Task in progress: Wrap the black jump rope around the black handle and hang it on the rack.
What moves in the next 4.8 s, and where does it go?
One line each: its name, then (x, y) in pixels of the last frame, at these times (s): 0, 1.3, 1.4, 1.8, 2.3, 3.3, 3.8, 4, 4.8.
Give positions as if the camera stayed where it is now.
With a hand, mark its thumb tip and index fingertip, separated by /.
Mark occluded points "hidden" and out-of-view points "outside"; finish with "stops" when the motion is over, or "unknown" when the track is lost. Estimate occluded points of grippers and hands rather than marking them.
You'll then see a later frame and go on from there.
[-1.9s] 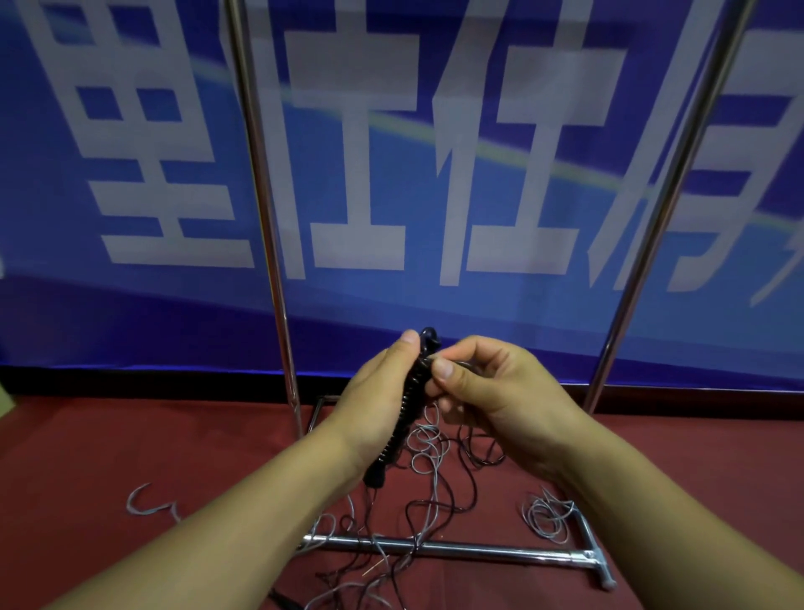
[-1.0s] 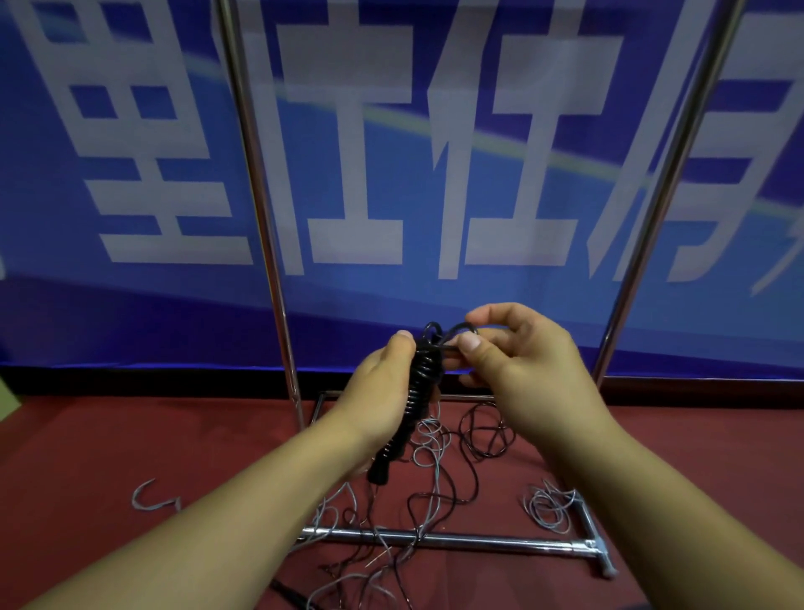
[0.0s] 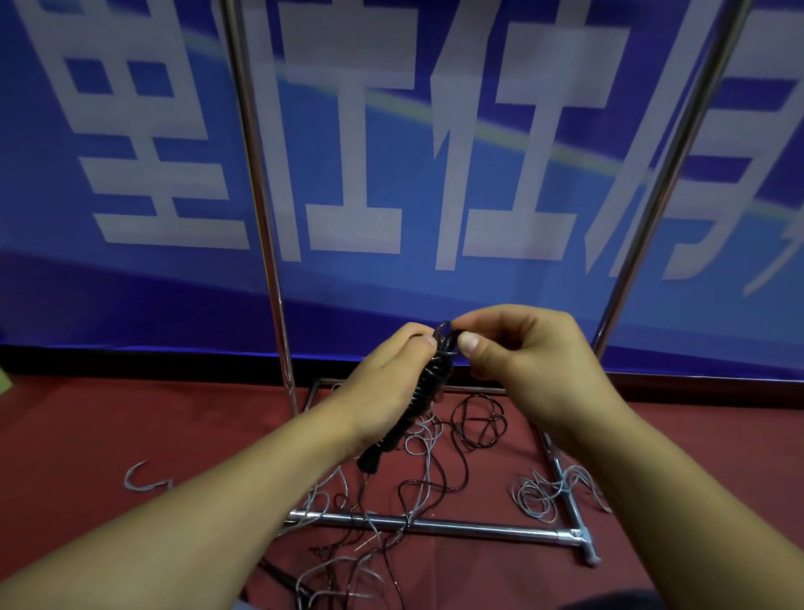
black jump rope bundle: (420, 396) (421, 348) (423, 350) (420, 349) (414, 295) (310, 5) (292, 2) (301, 8) (305, 22)
left hand: (435, 332)/(446, 357) (457, 340)/(426, 361) (464, 345)/(423, 365) (446, 330)/(431, 366) (441, 259)/(431, 297) outside outside outside (366, 231)/(353, 267)
right hand: (460, 337)/(453, 325) (465, 306)/(460, 342) (462, 306)/(456, 344) (453, 322)/(448, 329) (463, 256)/(456, 258) outside outside outside (412, 225)/(422, 249)

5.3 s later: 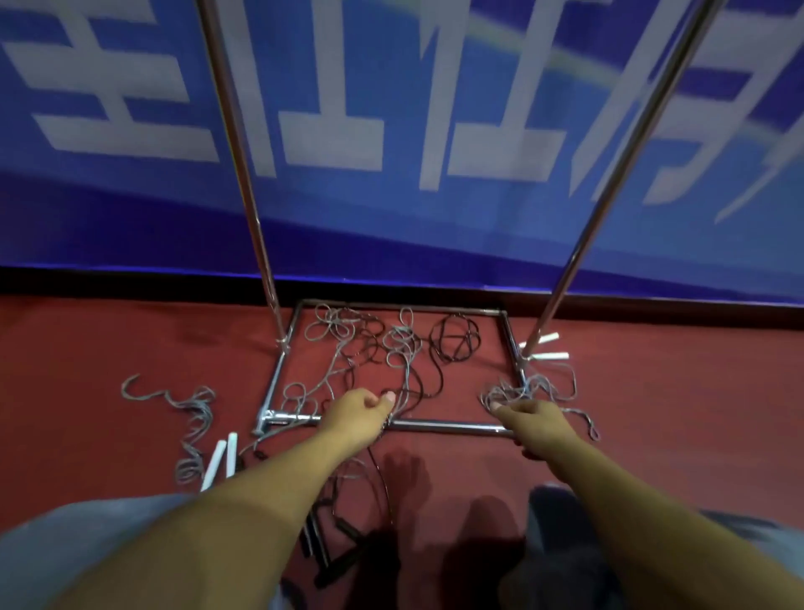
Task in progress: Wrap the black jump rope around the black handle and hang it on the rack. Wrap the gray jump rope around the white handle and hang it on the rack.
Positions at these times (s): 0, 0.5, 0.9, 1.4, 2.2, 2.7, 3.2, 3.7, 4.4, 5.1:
gray jump rope with white handles: (534, 390) (534, 390) (534, 390) (484, 346) (580, 305) (504, 256) (453, 250) (443, 264) (438, 289) (437, 296)
left hand: (393, 391)/(381, 417) (418, 415)/(396, 440) (458, 372)/(444, 391) (430, 391)/(415, 408) (488, 339)/(477, 323) (475, 293)/(457, 282) (433, 273)/(435, 288) (433, 255)/(431, 275) (423, 256)/(429, 273) (397, 257)/(399, 251)
right hand: (492, 406)/(501, 424) (498, 408)/(505, 421) (507, 402)/(533, 392) (496, 410)/(508, 416) (530, 280)/(538, 291) (503, 221)/(500, 240) (467, 211)/(455, 232) (423, 298)/(427, 318) (481, 234)/(485, 237) (434, 254)/(411, 311)

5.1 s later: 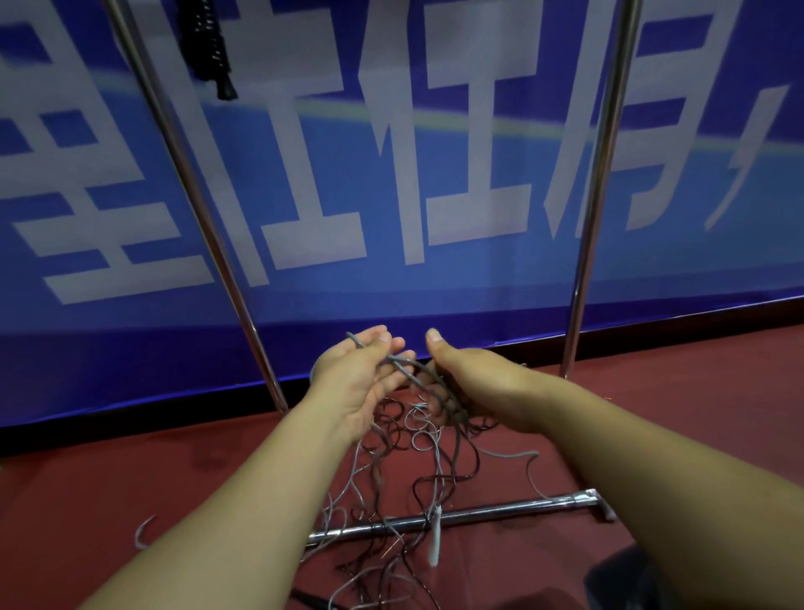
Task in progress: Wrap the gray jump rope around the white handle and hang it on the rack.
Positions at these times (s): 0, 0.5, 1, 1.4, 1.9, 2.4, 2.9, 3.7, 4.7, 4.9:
gray jump rope with white handles: (427, 384) (424, 391) (431, 377) (413, 402) (438, 400) (445, 394) (374, 407) (424, 447) (391, 457) (385, 443)
left hand: (389, 339)/(391, 333) (385, 325)/(416, 362) (434, 343)/(451, 359) (361, 311)/(386, 321) (420, 341)/(463, 408) (466, 401)/(471, 413) (392, 341)/(406, 353) (449, 397)/(458, 424) (433, 367)/(444, 410) (409, 350)/(428, 390)
right hand: (426, 329)/(416, 394) (432, 329)/(424, 348) (476, 285)/(441, 324) (413, 335)/(387, 387) (455, 299)/(447, 291) (512, 283)/(504, 285) (418, 385)/(405, 406) (522, 301)/(511, 303) (430, 337)/(441, 369) (424, 357)/(421, 370)

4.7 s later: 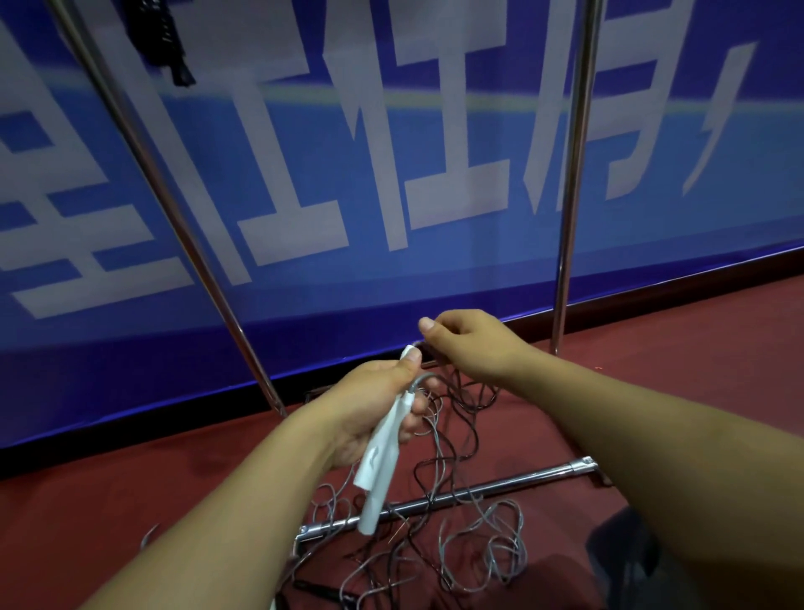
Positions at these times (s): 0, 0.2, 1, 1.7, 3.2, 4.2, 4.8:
gray jump rope with white handles: (387, 440) (380, 427) (401, 419) (395, 374) (371, 367) (298, 339) (352, 400)
left hand: (422, 348)/(436, 389) (396, 333)/(419, 370) (428, 361)/(443, 368) (398, 366)/(399, 382) (379, 349)/(404, 369) (318, 363)/(318, 349) (330, 448)/(353, 439)
right hand: (417, 318)/(431, 350) (413, 338)/(411, 352) (422, 336)/(405, 350) (447, 305)/(439, 327) (385, 360)/(376, 384) (442, 403)/(469, 408) (446, 324)/(486, 345)

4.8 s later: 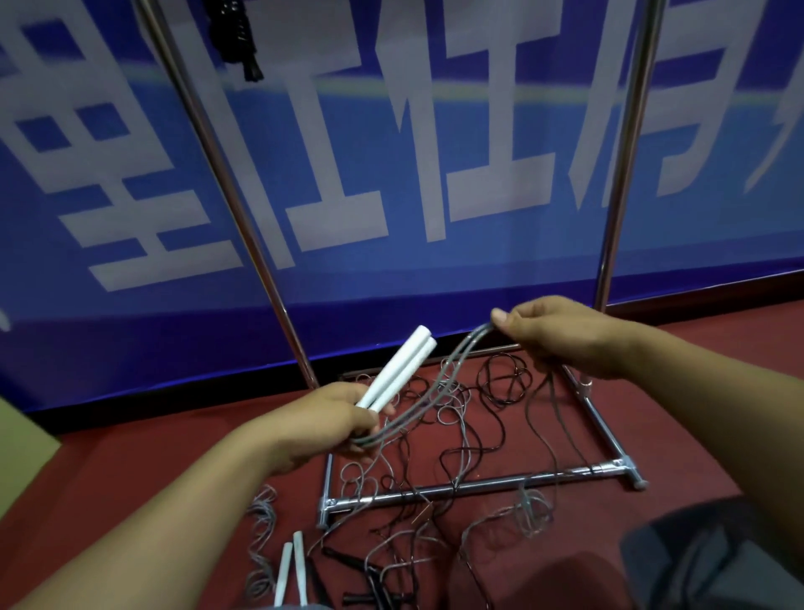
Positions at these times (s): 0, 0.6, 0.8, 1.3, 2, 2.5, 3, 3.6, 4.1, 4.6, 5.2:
gray jump rope with white handles: (392, 380) (442, 383) (445, 396) (440, 402) (432, 394) (438, 390) (444, 399) (409, 391) (409, 408) (427, 405) (458, 412)
left hand: (369, 424)/(390, 417) (442, 399)/(445, 425) (461, 403)/(468, 422) (458, 385)/(467, 425) (445, 399)/(456, 415) (448, 413)/(464, 396) (468, 416)/(490, 427) (428, 395)/(441, 399) (417, 423)/(425, 431) (439, 418)/(455, 421) (472, 425)/(472, 439)
right hand: (486, 313)/(524, 336) (459, 297)/(458, 328) (448, 299)/(455, 340) (445, 300)/(457, 337) (492, 289)/(506, 317) (477, 295)/(477, 319) (451, 291)/(451, 340) (494, 303)/(505, 337) (525, 350)/(548, 366) (523, 337)/(529, 354) (485, 313)/(488, 331)

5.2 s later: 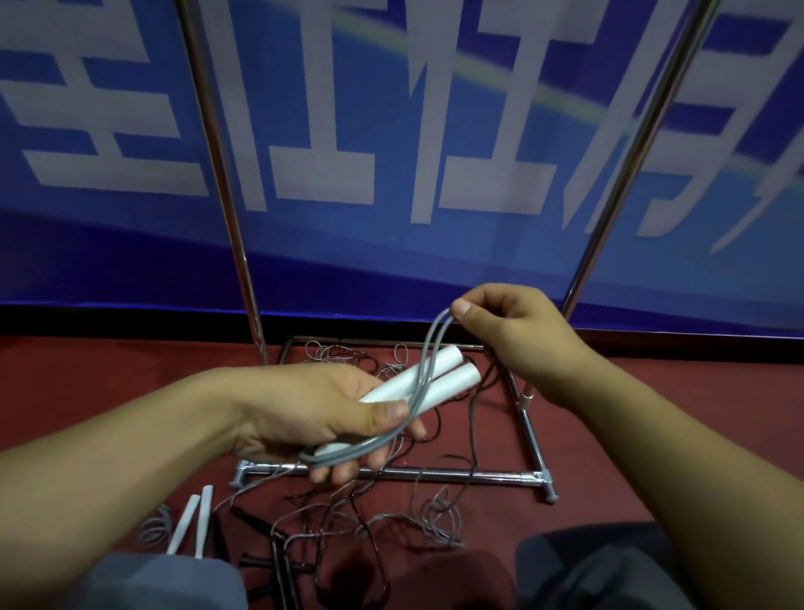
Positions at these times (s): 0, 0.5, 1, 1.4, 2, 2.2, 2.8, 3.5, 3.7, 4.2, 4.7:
gray jump rope with white handles: (402, 399) (392, 361) (351, 311) (332, 305) (301, 285) (289, 289) (343, 363) (421, 409) (438, 411) (450, 395) (396, 291)
left hand: (413, 415)/(410, 428) (417, 370)/(417, 389) (365, 303)/(375, 324) (345, 300)/(353, 318) (316, 280)/(327, 300) (305, 289)/(314, 308) (353, 374)/(352, 382) (420, 425)/(416, 419) (433, 427)/(429, 419) (438, 420)/(417, 416) (396, 312)/(395, 320)
right hand: (453, 303)/(452, 323) (442, 336)/(440, 342) (424, 340)/(420, 351) (441, 329)/(451, 352) (438, 321)/(442, 349) (430, 333)/(438, 356) (413, 325)/(416, 327) (426, 294)/(437, 301) (429, 296)/(445, 304) (426, 319)/(440, 329) (422, 350)/(424, 360)

